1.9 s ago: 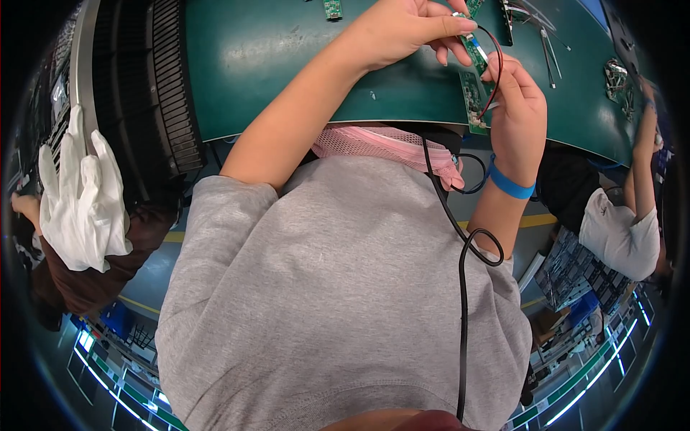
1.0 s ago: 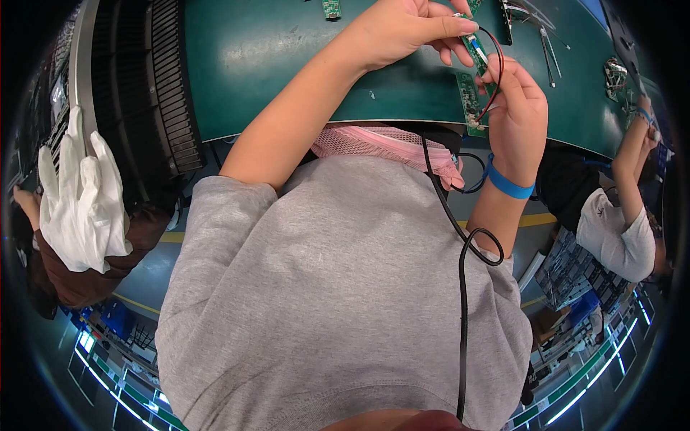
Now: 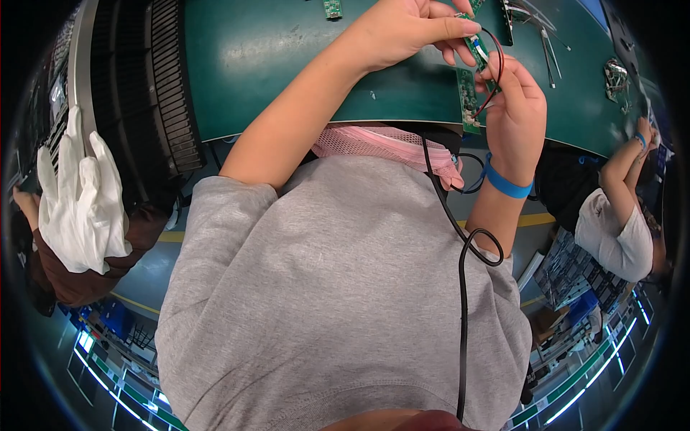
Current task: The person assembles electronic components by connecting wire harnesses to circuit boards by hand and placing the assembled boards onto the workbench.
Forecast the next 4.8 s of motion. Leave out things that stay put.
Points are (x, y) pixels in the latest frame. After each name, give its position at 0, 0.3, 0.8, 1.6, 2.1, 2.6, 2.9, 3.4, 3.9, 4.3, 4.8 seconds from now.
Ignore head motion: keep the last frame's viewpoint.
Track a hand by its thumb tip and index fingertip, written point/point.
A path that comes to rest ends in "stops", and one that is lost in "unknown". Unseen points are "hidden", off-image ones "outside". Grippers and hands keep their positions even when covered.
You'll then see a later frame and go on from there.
circuit board pair joined by wires: (479, 53) (465, 37) (445, 97) stops
narrow green circuit board: hidden hidden hidden hidden hidden (374, 6) outside (448, 18) (460, 32) (456, 54) (447, 91)
green circuit board with wire harness: hidden hidden hidden (536, 42) (493, 85) (486, 80) (487, 79) (480, 73) (484, 74) hidden hidden
left hand: (476, 23)/(472, 12) (472, 31)/(466, 6) outside outside outside outside outside (460, 31)/(453, 10) (464, 50)/(474, 18) (454, 65)/(466, 39) (458, 79)/(461, 54)
right hand: (502, 65)/(485, 62) (480, 54)/(475, 59) (516, 29)/(537, 33) (629, 65)/(605, 28) (543, 44)/(507, 20) (507, 36)/(488, 27) (504, 37)/(487, 28) (479, 35)/(468, 30) (480, 41)/(476, 47) (468, 53)/(471, 64) (471, 70)/(475, 78)

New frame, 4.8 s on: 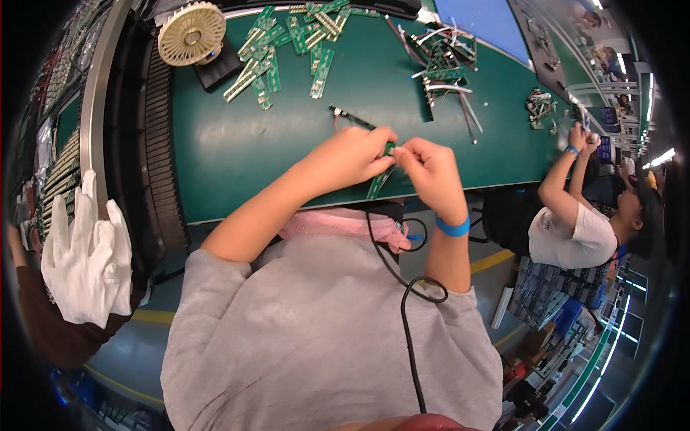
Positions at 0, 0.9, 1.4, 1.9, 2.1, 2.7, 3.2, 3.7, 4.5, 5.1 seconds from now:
narrow green circuit board: (383, 172) (384, 171) (387, 154) (400, 142) (401, 143) (402, 144) (402, 144) (403, 145) (401, 145) (389, 140)
green circuit board with wire harness: hidden (420, 159) (414, 178) (407, 186) (409, 187) (411, 185) (412, 185) (412, 186) (411, 186) (400, 186)
left hand: (390, 160)/(391, 140) (402, 156)/(400, 139) (401, 129)/(393, 117) (391, 119)/(387, 114) (391, 120)/(387, 114) (396, 122)/(390, 115) (396, 122)/(388, 115) (394, 123)/(390, 115) (399, 131)/(391, 116) (399, 132)/(397, 109)
right hand: (399, 152)/(404, 157) (450, 150)/(444, 135) (427, 141)/(421, 153) (423, 146)/(414, 156) (422, 145)/(414, 156) (426, 144)/(417, 154) (426, 144)/(417, 154) (427, 146)/(419, 157) (423, 144)/(415, 158) (404, 146)/(398, 149)

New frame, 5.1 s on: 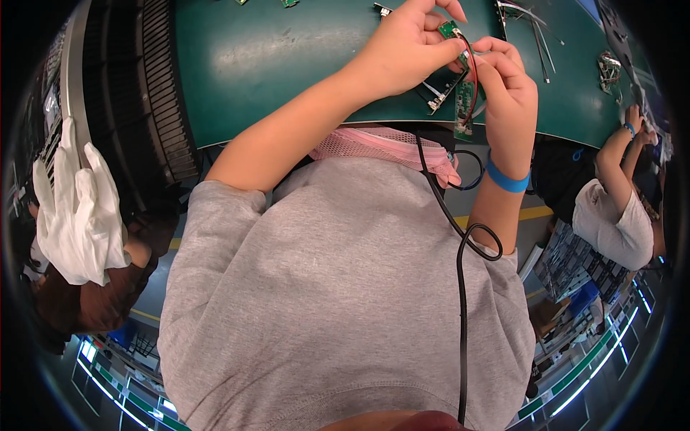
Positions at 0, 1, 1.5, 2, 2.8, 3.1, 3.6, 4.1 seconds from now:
narrow green circuit board: (457, 45) (421, 58) stops
narrow green circuit board: hidden hidden (368, 4) (431, 15) (423, 4) (431, 2) (471, 8) (477, 13)
green circuit board with wire harness: hidden outside (507, 63) (490, 71) hidden hidden (486, 65) (490, 68)
left hand: (467, 42)/(465, 15) outside outside outside outside outside (458, 17)/(465, 11) (457, 21)/(477, 1)
right hand: (473, 61)/(463, 63) (517, 46)/(530, 33) (551, 55)/(543, 40) (522, 36)/(495, 19) (478, 25)/(463, 18) (453, 28)/(438, 30) (502, 19)/(482, 17) (502, 22)/(487, 25)

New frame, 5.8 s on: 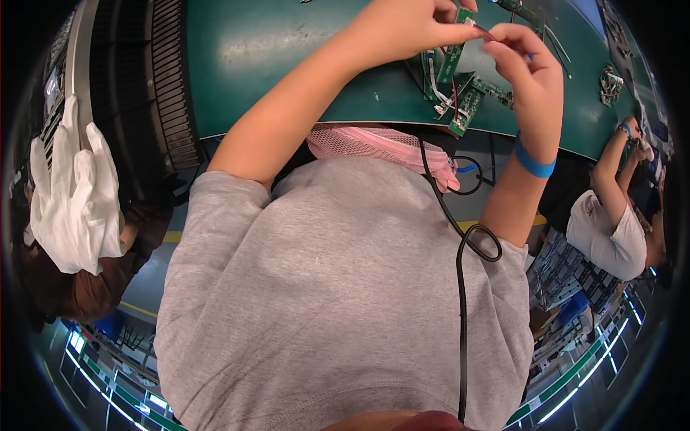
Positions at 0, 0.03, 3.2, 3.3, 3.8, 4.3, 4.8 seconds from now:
narrow green circuit board: (456, 48) (458, 48) (474, 30) (474, 30) (477, 35) (455, 41) (442, 40)
green circuit board with wire harness: (493, 91) (492, 87) (487, 92) (486, 92) (486, 92) (485, 89) (478, 85)
left hand: (484, 33)/(473, 16) (485, 28)/(470, 11) outside unknown
right hand: (496, 45)/(490, 36) (502, 44)/(492, 26) (502, 44)/(492, 47) (502, 44)/(492, 46) (496, 41)/(485, 42) (512, 29)/(504, 23) (541, 43)/(542, 23)

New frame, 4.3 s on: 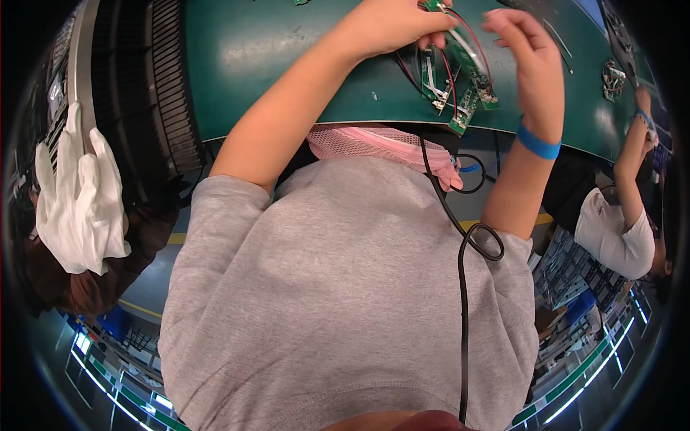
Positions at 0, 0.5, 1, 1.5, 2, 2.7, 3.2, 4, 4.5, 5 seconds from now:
narrow green circuit board: hidden hidden hidden hidden (404, 3) (454, 17) (483, 9) (486, 11) (492, 18) (459, 44)
green circuit board with wire harness: hidden (536, 27) (529, 37) (522, 61) (509, 76) (487, 56) (496, 57) (497, 64) (489, 68) (486, 74)
left hand: (459, 18)/(454, 4) outside outside outside outside (453, 3)/(469, 7) (464, 15)/outside (467, 20)/(472, 8) (476, 42)/(484, 25) (479, 41)/(484, 15)
right hand: (507, 24)/(499, 18) (539, 37)/(539, 17) (536, 31)/(551, 27) (582, 43)/(564, 23) (531, 24)/(507, 12) (501, 22)/(488, 20) (517, 23)/(501, 15) (517, 20)/(502, 24) (512, 19)/(503, 32) (484, 35)/(480, 41)

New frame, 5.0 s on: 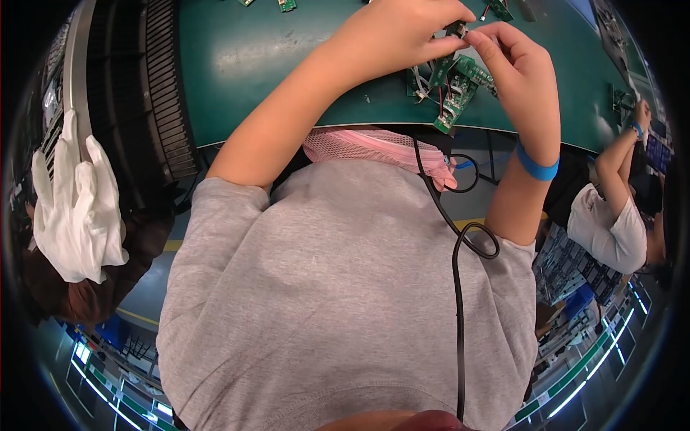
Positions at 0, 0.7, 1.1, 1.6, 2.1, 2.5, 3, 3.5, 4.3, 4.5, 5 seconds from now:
narrow green circuit board: (451, 45) (455, 57) (447, 71) (462, 46) (460, 43) (469, 34) (470, 35) (471, 36) (456, 26) (436, 18) (443, 21)
green circuit board with wire harness: (478, 74) (474, 83) (477, 78) (484, 76) (477, 94) (469, 87) (467, 87) (466, 87) (464, 81) (457, 75) (456, 78)
left hand: (471, 42)/(476, 16) (465, 68)/(455, 49) (473, 64)/(465, 40) (476, 58)/(479, 34) (475, 10)/outside outside outside outside (468, 18)/outside (448, 22)/(445, 4) outside
right hand: (475, 36)/(472, 42) (478, 50)/(473, 48) (529, 24)/(506, 3) (521, 30)/(512, 20) (508, 39)/(497, 35) (495, 36)/(478, 30) (495, 35)/(479, 29) (494, 36)/(480, 31) (481, 33)/(479, 35) (486, 26)/(489, 25) (521, 13)/(520, 12)

